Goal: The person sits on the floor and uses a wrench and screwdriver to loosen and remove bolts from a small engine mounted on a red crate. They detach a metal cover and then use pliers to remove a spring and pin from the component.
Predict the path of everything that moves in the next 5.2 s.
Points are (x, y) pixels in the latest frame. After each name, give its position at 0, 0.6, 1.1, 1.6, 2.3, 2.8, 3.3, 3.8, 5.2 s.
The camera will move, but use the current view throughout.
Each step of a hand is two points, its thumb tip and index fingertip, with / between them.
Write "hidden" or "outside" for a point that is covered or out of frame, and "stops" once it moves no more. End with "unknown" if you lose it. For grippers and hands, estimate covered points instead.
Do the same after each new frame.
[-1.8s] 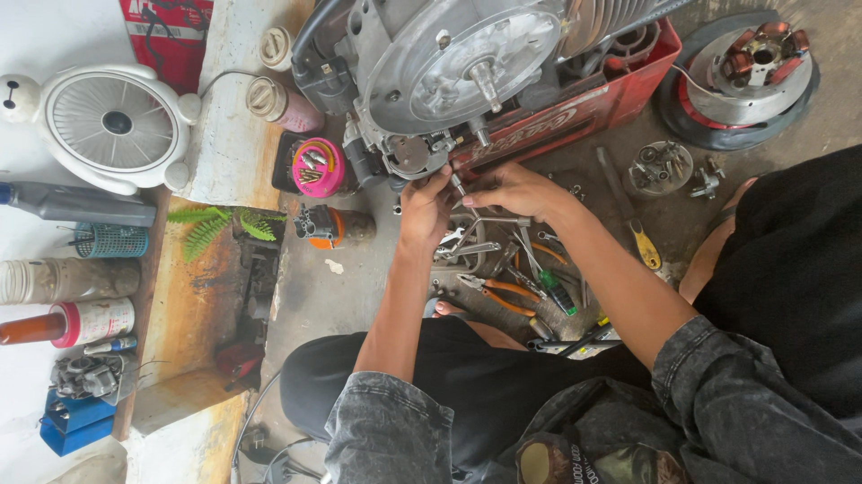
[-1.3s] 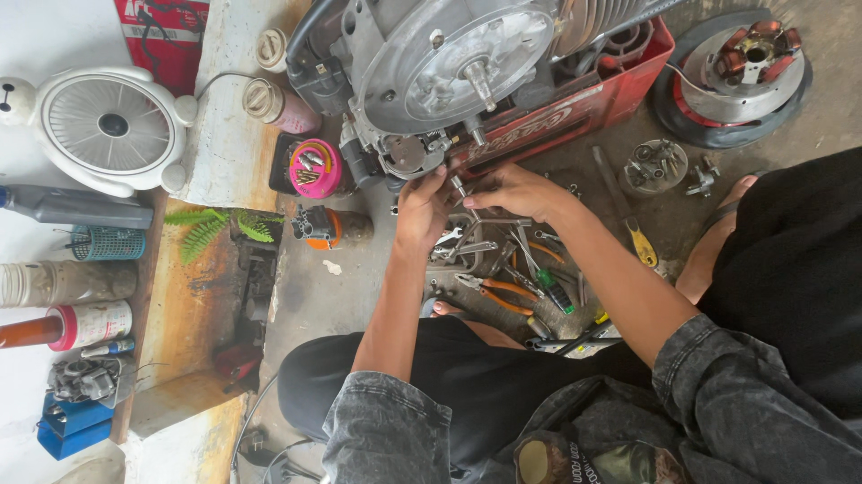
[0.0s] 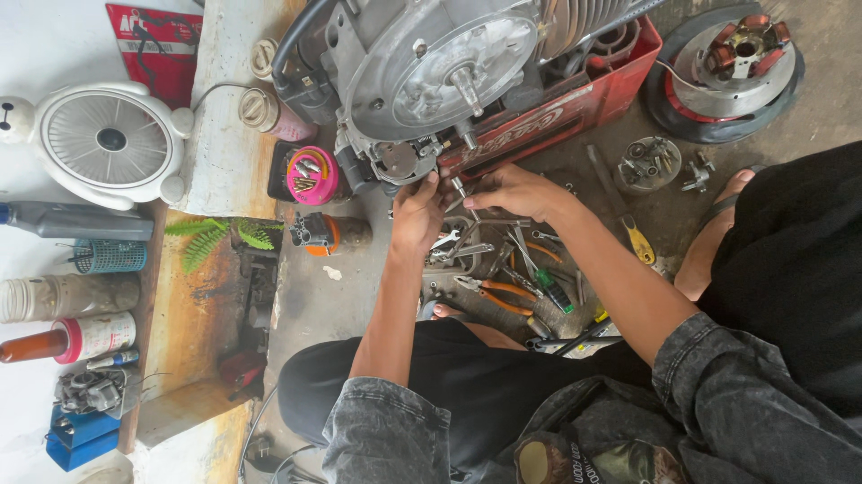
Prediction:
Y-shaped socket wrench: (474, 216) (474, 218) (475, 219) (475, 218) (476, 218) (486, 216) (494, 187) (467, 192) (462, 194)
left hand: (440, 179)/(436, 178) (438, 180)/(435, 179) (440, 180)/(438, 179) (440, 181)/(435, 179) (441, 179)/(438, 180) (454, 186)/(453, 173) (451, 187)/(448, 179) (386, 185)/(403, 201) (362, 181)/(399, 184)
right hand: (462, 212)/(476, 216) (464, 212)/(478, 217) (463, 214)/(478, 217) (460, 212)/(474, 218) (458, 211)/(477, 218) (472, 209)/(482, 212) (476, 191)/(476, 201) (444, 175)/(450, 193) (438, 172)/(444, 182)

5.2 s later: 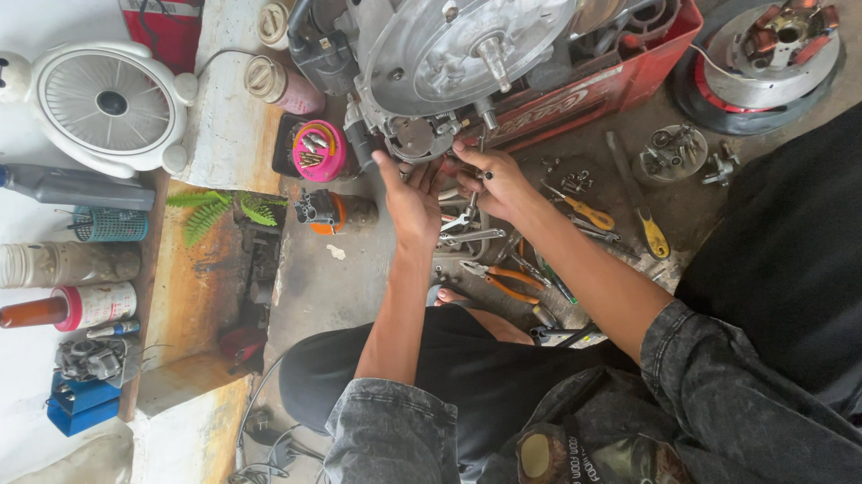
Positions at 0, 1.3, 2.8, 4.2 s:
Y-shaped socket wrench: (478, 175) (582, 181) (551, 269) hidden
left hand: (375, 156)/(411, 162) (563, 203)/(558, 211) (475, 196)/(469, 197) (381, 124)/(372, 135)
right hand: (455, 150)/(460, 162) (571, 172)/(577, 181) (550, 257)/(547, 231) (460, 123)/(458, 135)

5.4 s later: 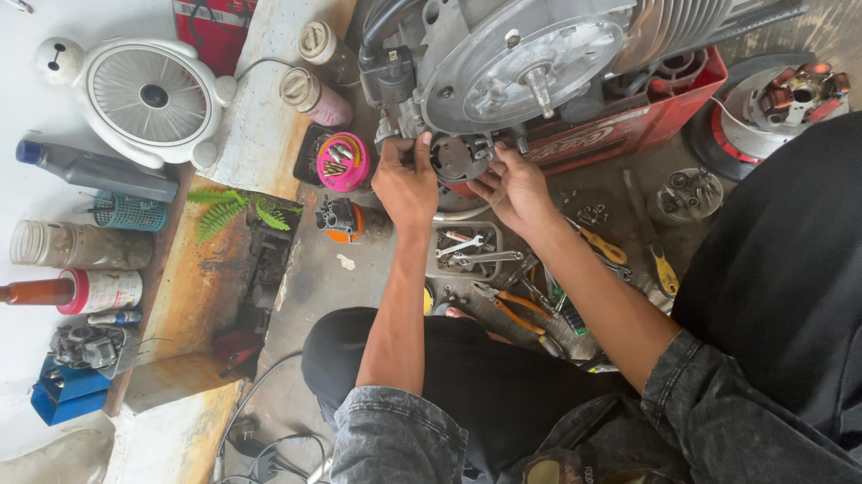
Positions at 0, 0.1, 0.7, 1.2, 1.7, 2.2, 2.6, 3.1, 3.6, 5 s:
metal gear selector housing with spring: (458, 156) (458, 157) (457, 156) (454, 157) (458, 160) (455, 162) (455, 162) (454, 161) (453, 163) (463, 188)
right hand: (496, 152)/(494, 158) (495, 151)/(493, 158) (493, 140)/(480, 147) (496, 137)/(487, 137) (498, 142)/(496, 144) (491, 144)/(472, 155) (489, 144)/(467, 159) (488, 147)/(466, 165) (495, 146)/(471, 164) (502, 179)/(482, 184)

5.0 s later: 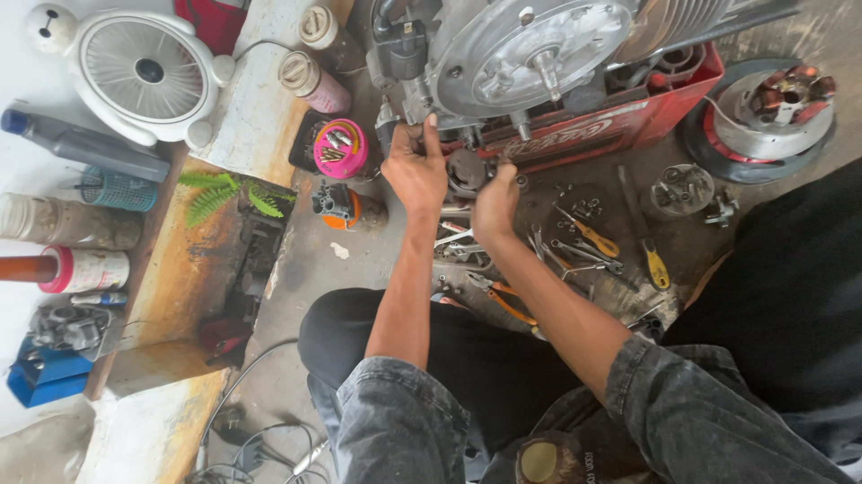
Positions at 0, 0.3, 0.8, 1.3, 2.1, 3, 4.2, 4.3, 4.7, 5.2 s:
metal gear selector housing with spring: (469, 171) (473, 191) (489, 182) (532, 217) (539, 206) (553, 212) (511, 199) (497, 199) (454, 209) (454, 209)
left hand: (430, 128)/(428, 145) (429, 124)/(425, 143) (428, 166)/(469, 171) (504, 195)/(545, 197) (566, 228)/(527, 176) (574, 236)/(542, 184) (514, 207)/(507, 185) (493, 203)/(491, 184) (410, 210)/(443, 187) (415, 204)/(444, 190)
right hand: (507, 163)/(486, 168) (514, 189)/(500, 183) (517, 142)/(508, 132) (561, 192)/(561, 195) (592, 192)/(573, 186) (602, 190)/(582, 187) (610, 175)/(600, 184) (595, 197)/(592, 200) (578, 246)/(577, 244) (584, 269)/(586, 262)

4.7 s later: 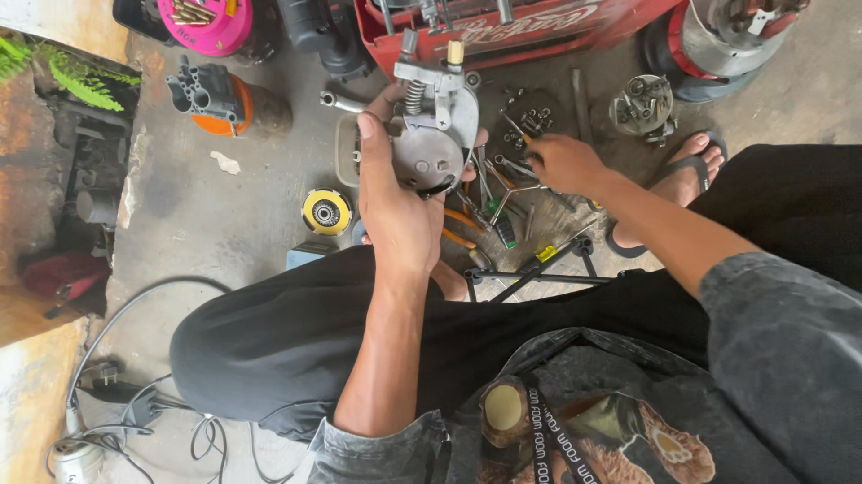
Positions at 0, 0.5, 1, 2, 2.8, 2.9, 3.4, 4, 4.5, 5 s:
metal gear selector housing with spring: (434, 130) (447, 136) (463, 133) (459, 139) (453, 133) (453, 134) (457, 134) (499, 149) (539, 151) (534, 155)
small silver ring wrench: hidden hidden hidden hidden hidden hidden (535, 141) (634, 82) (657, 126) (632, 144)
left hand: (367, 130)/(410, 91) (386, 126)/(425, 99) (414, 123)/(439, 86) (453, 135)/(444, 98) (446, 131)/(435, 93) (445, 129)/(434, 94) (457, 131)/(441, 95) (516, 168)/(488, 119) (575, 172)/(543, 114) (576, 173)/(537, 116)
right hand: (532, 168)/(529, 164) (529, 191)/(531, 183) (534, 175)/(535, 161) (553, 198)/(548, 188) (533, 178)/(541, 175) (530, 175)/(542, 172) (527, 157)/(540, 159) (669, 140)/(636, 85) (683, 157)/(679, 129) (658, 171)/(629, 138)

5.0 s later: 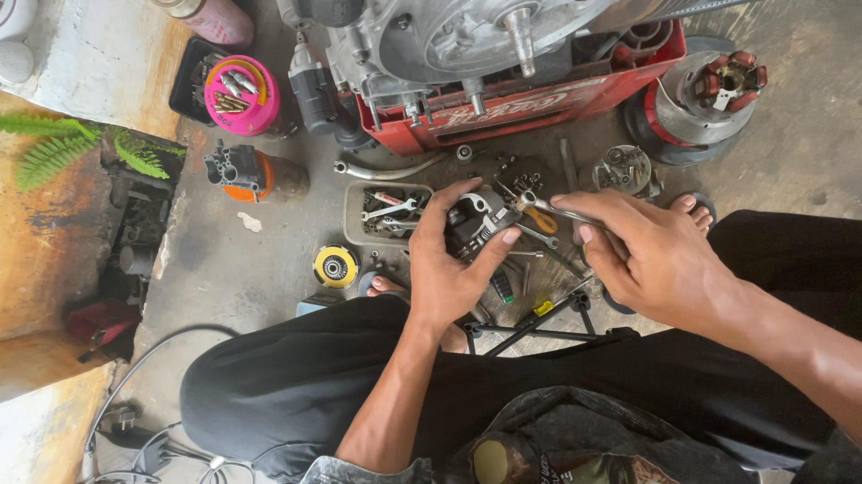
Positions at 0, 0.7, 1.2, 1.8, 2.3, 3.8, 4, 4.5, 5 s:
metal gear selector housing with spring: (478, 223) (487, 224) (488, 225) (492, 226) (498, 229) (525, 287) (518, 285) (517, 274) (521, 271)
small silver ring wrench: (566, 212) (570, 218) (569, 220) (570, 220) (570, 224) (573, 236) (563, 237) (552, 230) (557, 238)
left hand: (513, 238)/(480, 190) (522, 237)/(484, 191) (521, 238)/(486, 193) (525, 240)/(489, 195) (527, 240)/(496, 207) (523, 271)/(563, 292) (515, 268)/(560, 285) (511, 251)/(552, 266) (514, 255)/(548, 278)
right hand: (590, 235)/(563, 207) (594, 243)/(566, 215) (596, 242)/(568, 212) (582, 236)/(577, 221) (574, 232)/(602, 238) (578, 249)/(558, 245) (574, 246)/(564, 243) (559, 239)/(529, 217) (556, 244)/(537, 227)

